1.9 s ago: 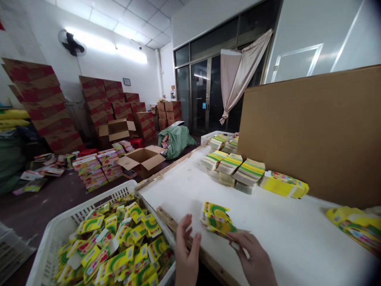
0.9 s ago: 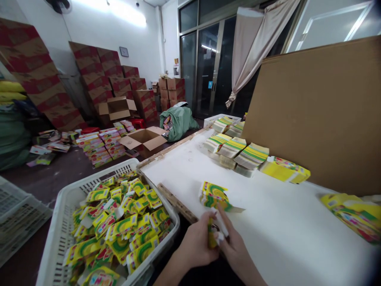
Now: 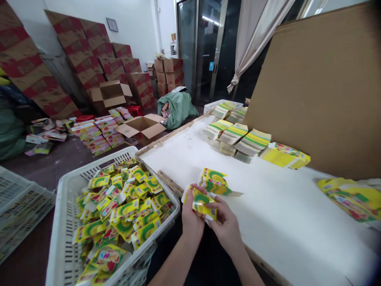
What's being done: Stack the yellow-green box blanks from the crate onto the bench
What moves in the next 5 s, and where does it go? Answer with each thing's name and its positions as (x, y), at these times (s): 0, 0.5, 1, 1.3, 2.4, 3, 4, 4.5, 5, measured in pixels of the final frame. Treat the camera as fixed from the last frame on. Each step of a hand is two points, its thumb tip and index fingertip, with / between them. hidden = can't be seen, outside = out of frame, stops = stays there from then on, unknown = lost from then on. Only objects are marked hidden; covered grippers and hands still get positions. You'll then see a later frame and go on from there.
yellow-green box blank: (215, 180) (216, 180) (219, 184) (222, 194) (211, 205) (208, 204) (214, 208) (223, 215) (215, 221)
left hand: (192, 190)/(196, 187) (177, 187)/(161, 174) (212, 178)/(211, 179) (214, 187)/(209, 182) (214, 203)/(219, 199) (198, 194)/(207, 195) (219, 227)/(206, 184) (224, 237)/(219, 198) (219, 229)/(211, 197)
right hand: (208, 218)/(206, 207) (229, 188)/(223, 178) (235, 194)/(228, 183) (240, 206)/(233, 192) (218, 216)/(226, 203) (211, 222)/(213, 205) (231, 214)/(220, 210) (224, 207)/(219, 192) (219, 227)/(210, 207)

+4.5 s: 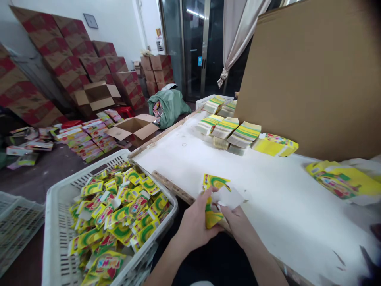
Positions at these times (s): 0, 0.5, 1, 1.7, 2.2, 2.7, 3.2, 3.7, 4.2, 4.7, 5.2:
yellow-green box blank: (218, 208) (210, 215) (197, 205) (167, 197) (145, 192) stops
yellow-green box blank: (215, 182) (215, 182) (215, 182) (218, 185) (203, 202) (200, 203) (200, 207) (210, 202) (211, 206) (219, 214) (213, 211)
left hand: (220, 229)/(213, 192) (215, 223)/(206, 192) (179, 189)/(187, 186) (170, 189)/(152, 179) (201, 195)/(206, 187) (198, 197)/(205, 193) (192, 198)/(197, 193) (216, 220)/(200, 180) (211, 217)/(203, 190) (218, 226)/(216, 202) (213, 217)/(200, 190)
right hand: (218, 200)/(214, 187) (216, 220)/(205, 202) (208, 225)/(201, 208) (233, 195)/(227, 185) (217, 215)/(220, 202) (212, 220)/(214, 201) (206, 220)/(205, 204) (223, 208)/(214, 203) (224, 219)/(210, 211) (215, 204)/(209, 191) (222, 212)/(215, 196)

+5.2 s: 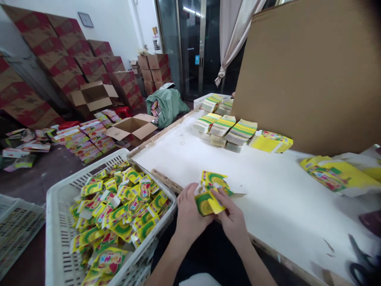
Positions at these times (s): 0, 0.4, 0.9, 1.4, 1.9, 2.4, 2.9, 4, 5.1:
yellow-green box blank: (209, 203) (199, 200) hidden hidden hidden hidden hidden hidden hidden
yellow-green box blank: (215, 181) (215, 181) (215, 182) (216, 180) (198, 200) (185, 197) (189, 195) (209, 206) (199, 200)
left hand: (211, 211)/(198, 185) (181, 186)/(183, 184) (152, 184)/(137, 175) (206, 203)/(205, 194) (206, 199)/(210, 189) (185, 188)/(195, 185) (192, 189)/(200, 188) (215, 222)/(214, 193) (185, 187)/(185, 186)
right hand: (219, 206)/(213, 191) (209, 214)/(203, 203) (229, 189)/(224, 178) (229, 189)/(228, 181) (210, 207)/(213, 195) (200, 222)/(200, 200) (200, 222)/(201, 198) (216, 200)/(214, 182) (212, 212)/(204, 205)

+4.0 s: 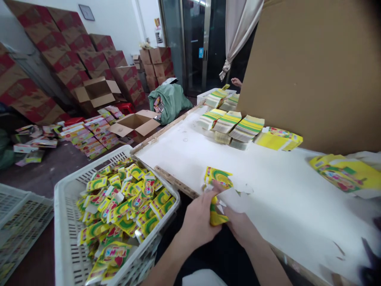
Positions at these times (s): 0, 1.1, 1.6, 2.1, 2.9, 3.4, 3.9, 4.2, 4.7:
yellow-green box blank: (216, 208) (204, 203) (204, 201) hidden hidden hidden hidden hidden hidden
yellow-green box blank: (219, 177) (219, 177) (219, 177) (219, 178) (200, 197) (198, 197) (198, 200) (198, 198) (202, 199)
left hand: (219, 221)/(219, 192) (188, 185)/(189, 184) (189, 190)/(195, 194) (150, 184)/(143, 178) (202, 194)/(206, 186) (194, 190)/(201, 185) (196, 189)/(200, 189) (193, 189)/(199, 185) (191, 193)/(197, 185)
right hand: (221, 199)/(219, 181) (216, 211)/(207, 204) (211, 209)/(207, 197) (235, 188)/(229, 178) (214, 212)/(217, 194) (213, 219)/(213, 189) (205, 221)/(206, 191) (206, 221)/(208, 187) (209, 211)/(206, 194)

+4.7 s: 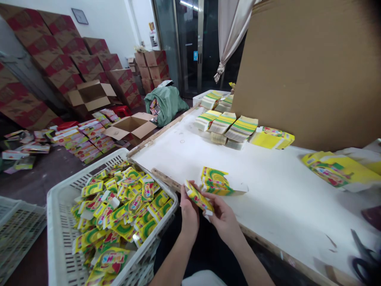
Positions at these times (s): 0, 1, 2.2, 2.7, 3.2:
yellow-green box blank: (199, 199) (216, 200) (204, 200) (169, 196) hidden
left hand: (188, 194)/(194, 185) (219, 219)/(212, 189) (189, 190)/(189, 186) (163, 189)/(170, 184) (173, 188)/(178, 185)
right hand: (206, 211)/(203, 194) (221, 197)/(221, 181) (211, 211)/(207, 202) (211, 205)/(211, 186) (230, 188)/(226, 177)

